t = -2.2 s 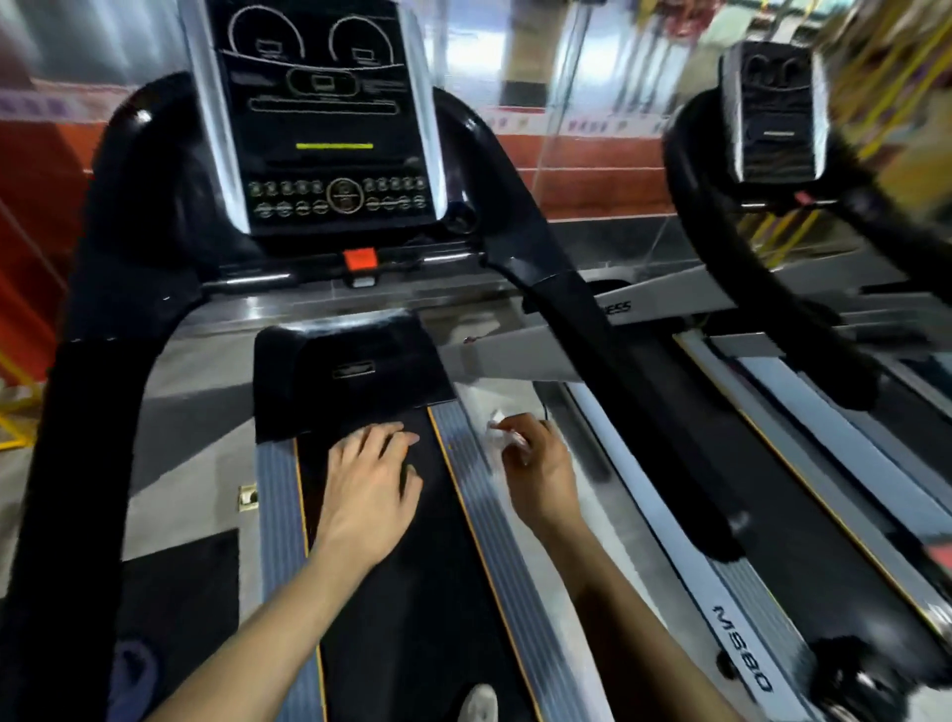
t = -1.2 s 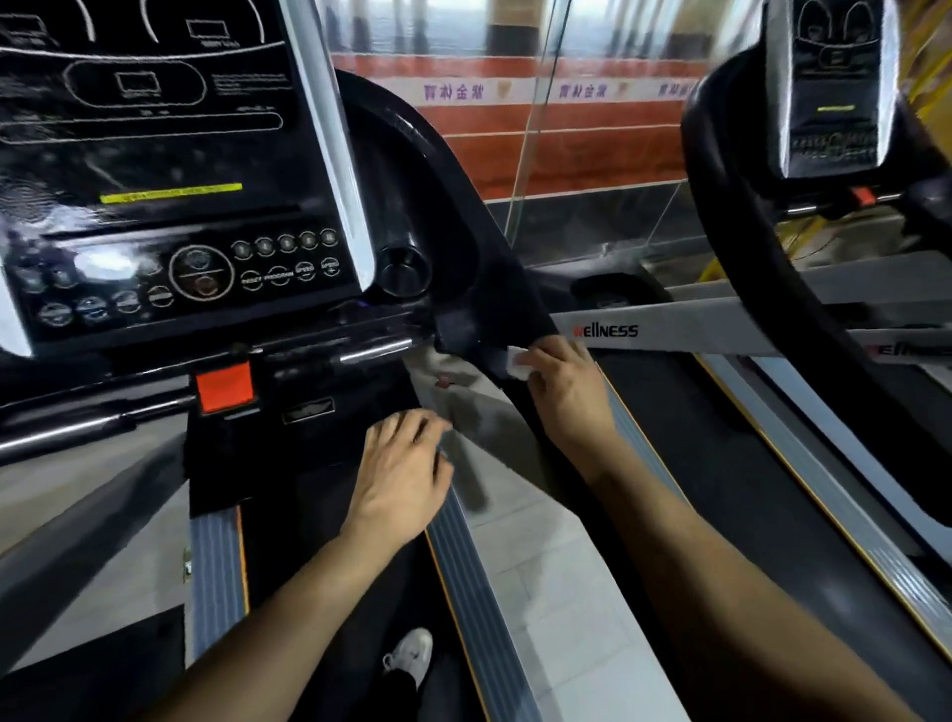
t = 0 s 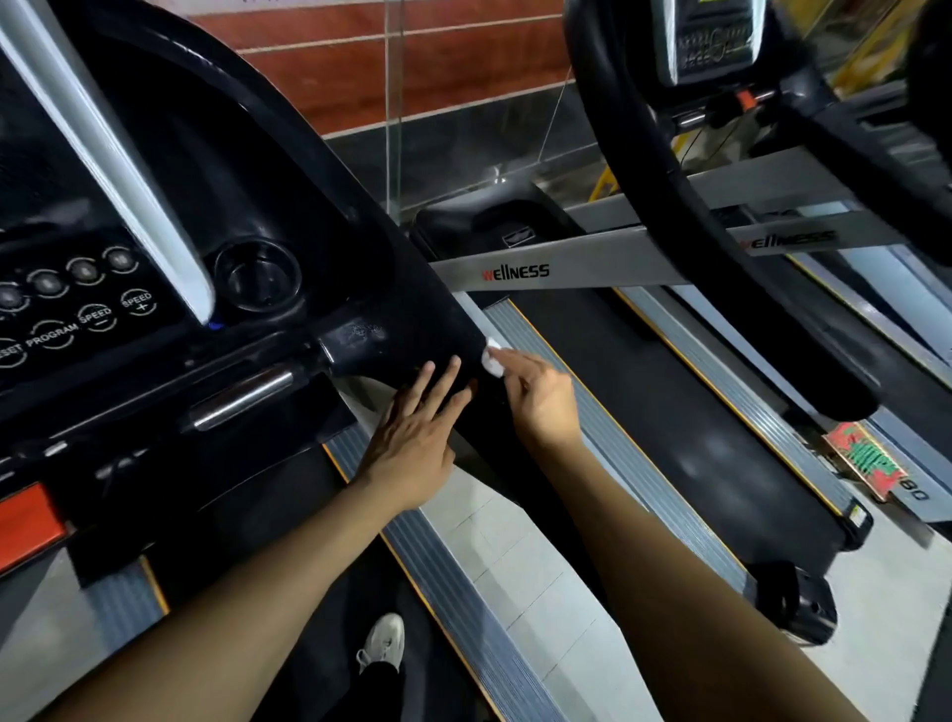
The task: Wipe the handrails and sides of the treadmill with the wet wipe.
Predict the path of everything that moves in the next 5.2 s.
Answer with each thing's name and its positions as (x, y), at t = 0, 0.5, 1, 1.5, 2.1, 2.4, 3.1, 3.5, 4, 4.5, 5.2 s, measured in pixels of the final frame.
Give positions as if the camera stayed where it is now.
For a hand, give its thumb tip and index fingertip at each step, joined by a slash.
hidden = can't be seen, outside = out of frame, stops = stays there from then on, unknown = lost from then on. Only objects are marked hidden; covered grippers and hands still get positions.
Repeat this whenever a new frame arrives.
white wet wipe: (492, 359) (589, 479) (763, 700) (695, 628) (548, 453) (542, 441) outside outside (601, 538) (620, 541) (620, 622)
left hand: (447, 439)/(470, 379) (461, 440)/(472, 374) (598, 607)/(606, 536) (589, 624)/(614, 553) (472, 435)/(507, 395) (477, 443)/(506, 399) (626, 579)/(656, 549) (631, 586)/(660, 556) (524, 487)/(576, 454) (479, 461)/(541, 421) (647, 619)/(687, 611)
right hand: (512, 368)/(491, 353) (611, 498)/(587, 484) outside/(743, 696) (691, 676)/(688, 642) (534, 479)/(536, 450) (531, 476)/(539, 447) outside outside (578, 553)/(601, 540) (595, 559)/(611, 551) (611, 628)/(628, 618)

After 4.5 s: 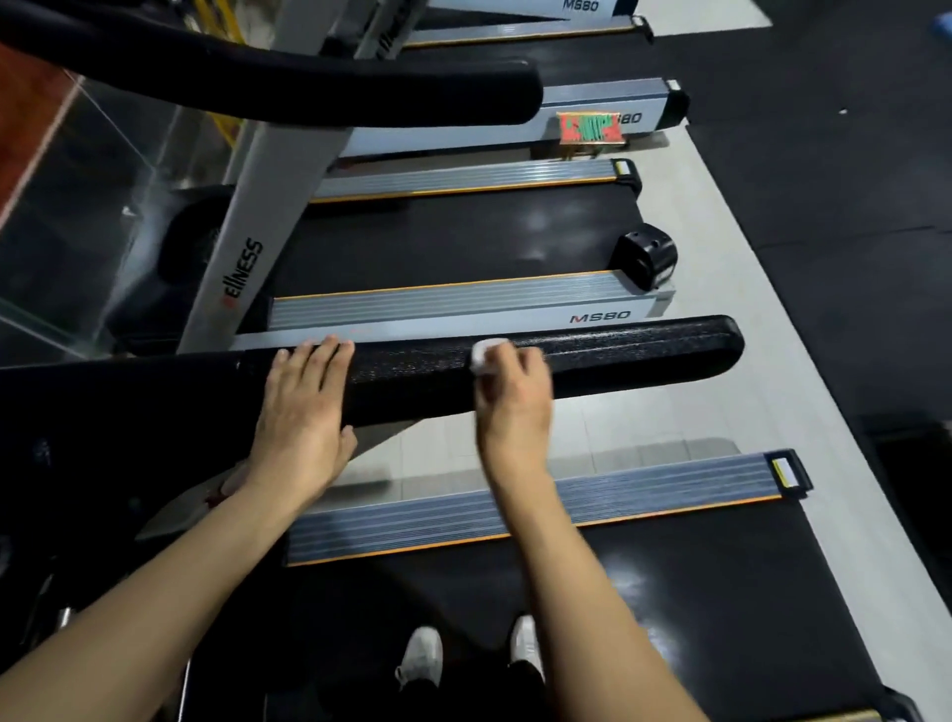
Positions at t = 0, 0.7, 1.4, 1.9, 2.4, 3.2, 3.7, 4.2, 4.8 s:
white wet wipe: (485, 354) (547, 398) (688, 309) (757, 336) (560, 375) (357, 366) (199, 361) (253, 355) (379, 360)
left hand: (342, 437)/(341, 352) (552, 375)/(569, 338) (535, 377)/(573, 330) (534, 376)/(569, 330) (374, 402)/(397, 347) (201, 465)/(222, 382) (166, 491)/(153, 415) (204, 479)/(161, 408) (408, 466)/(370, 418)
right hand: (487, 386)/(488, 368) (548, 408)/(547, 390) (704, 325)/(693, 311) (759, 346)/(755, 334) (556, 384)/(559, 371) (368, 398)/(361, 371) (224, 385)/(204, 368) (288, 369)/(258, 355) (400, 356)/(379, 367)

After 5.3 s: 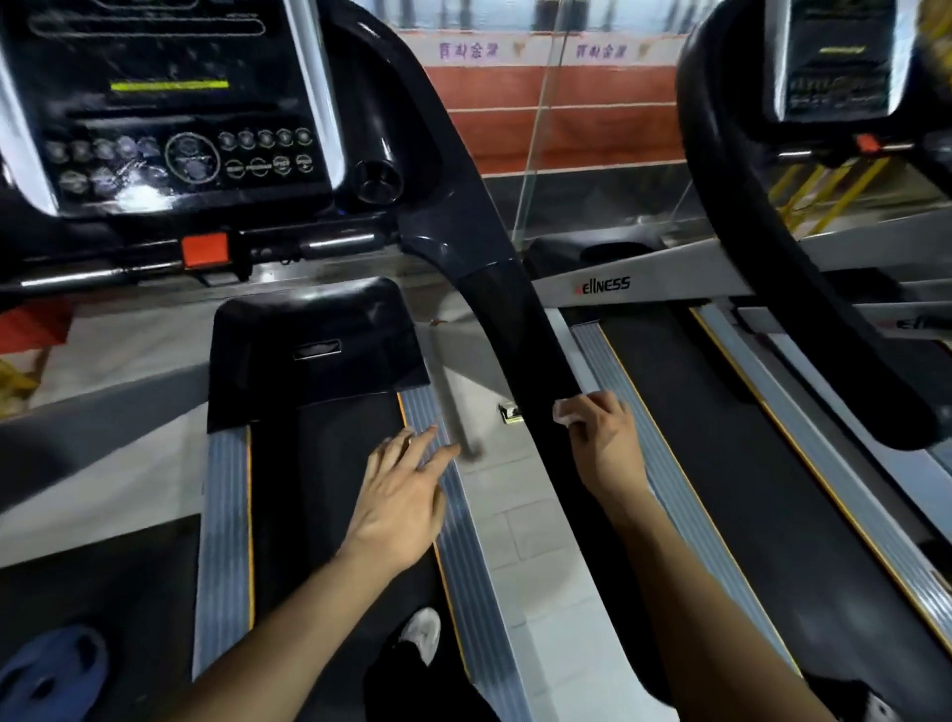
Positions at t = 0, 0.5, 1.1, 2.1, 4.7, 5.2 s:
white wet wipe: (565, 412) (624, 538) (667, 584) (711, 654) (597, 398) (508, 216)
left hand: (435, 489)/(453, 448) (522, 642)/(533, 586) (637, 631)/(625, 582) (712, 677)/(684, 634) (655, 510)/(614, 495) unknown
right hand: (585, 424)/(560, 419) (645, 550)/(623, 546) (675, 586)/(658, 588) (714, 655)/(719, 645) (602, 409)/(600, 390) (517, 235)/(508, 209)

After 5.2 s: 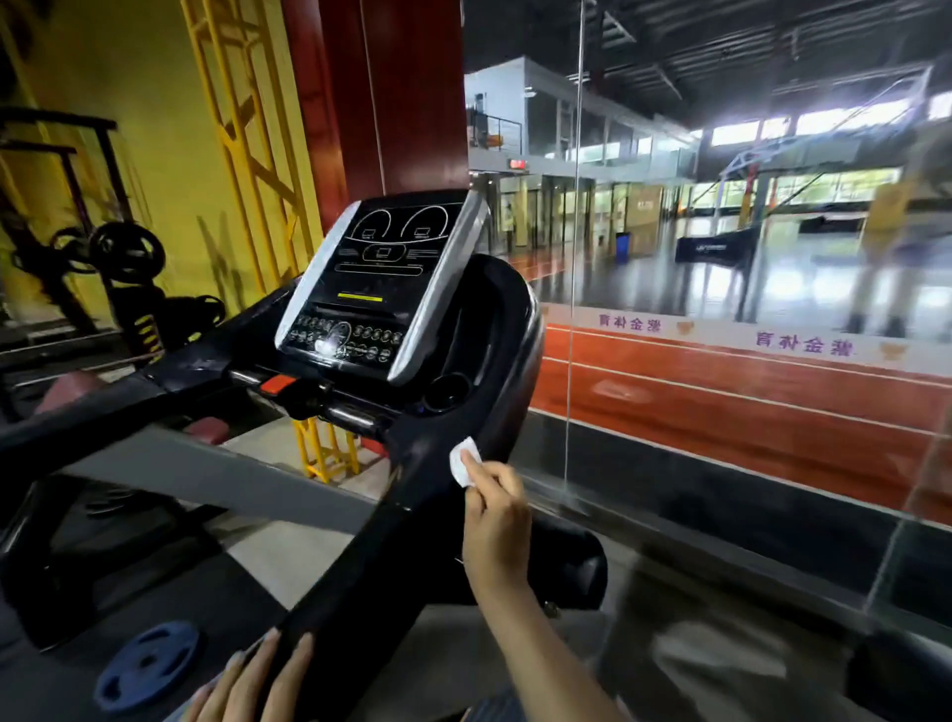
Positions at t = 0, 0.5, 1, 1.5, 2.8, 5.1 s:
white wet wipe: (464, 460) (518, 339) (474, 490) (522, 379) (508, 263) hidden
right hand: (478, 495)/(463, 449) (528, 355)/(517, 336) (487, 501)/(476, 489) (538, 401)/(528, 371) (521, 271)/(507, 262) (438, 250)/(446, 249)

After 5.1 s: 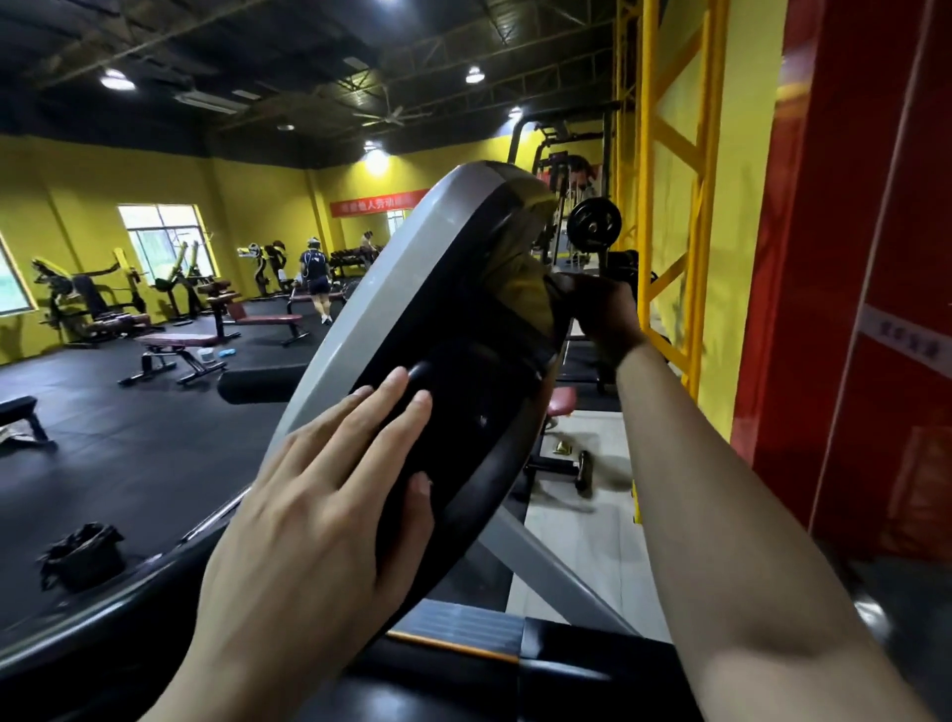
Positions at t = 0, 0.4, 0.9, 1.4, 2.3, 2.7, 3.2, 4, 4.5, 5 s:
white wet wipe: hidden (523, 370) (259, 574) (151, 650) outside outside outside outside outside outside
left hand: (416, 472)/(426, 394) (411, 473)/(417, 401) (88, 663)/(114, 572) outside outside outside outside outside outside outside
right hand: (574, 288)/(569, 290) (554, 391)/(527, 351) (308, 610)/(265, 542) (201, 692)/(157, 622) outside outside outside outside outside outside

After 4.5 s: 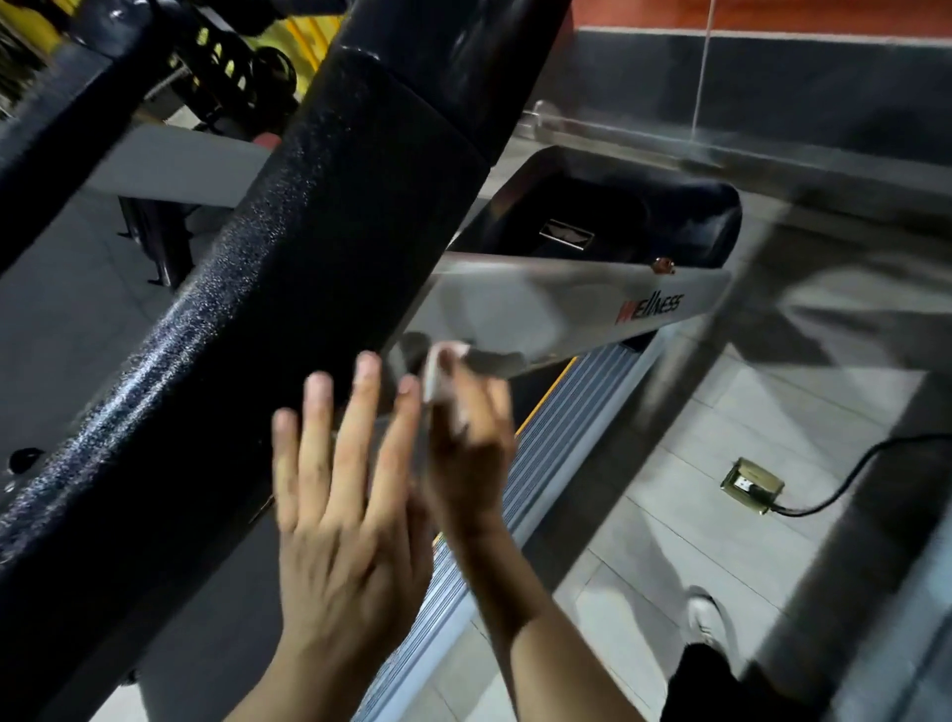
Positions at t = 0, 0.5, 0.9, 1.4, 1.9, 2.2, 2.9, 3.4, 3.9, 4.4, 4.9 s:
white wet wipe: (442, 371) (569, 277) (561, 256) (647, 268) (642, 308) (645, 307) (652, 305) (671, 290) (687, 272) (642, 264) (658, 261)
left hand: (401, 468)/(391, 378) (518, 352)/(533, 288) (571, 310)/(564, 264) (598, 309)/(595, 273) (603, 325)/(607, 292) (622, 309)/(627, 280) (655, 299)/(648, 271) (653, 298)/(645, 272) (660, 285)/(648, 266) (654, 288)/(648, 268) (665, 276)/(658, 261)
right hand: (441, 392)/(451, 353) (565, 294)/(568, 268) (575, 269)/(559, 260) (652, 275)/(639, 267) (636, 317)/(646, 298) (588, 345)/(602, 323) (645, 316)/(662, 294) (669, 296)/(675, 283) (690, 274)/(687, 265) (652, 277)/(642, 259) (668, 274)/(657, 258)

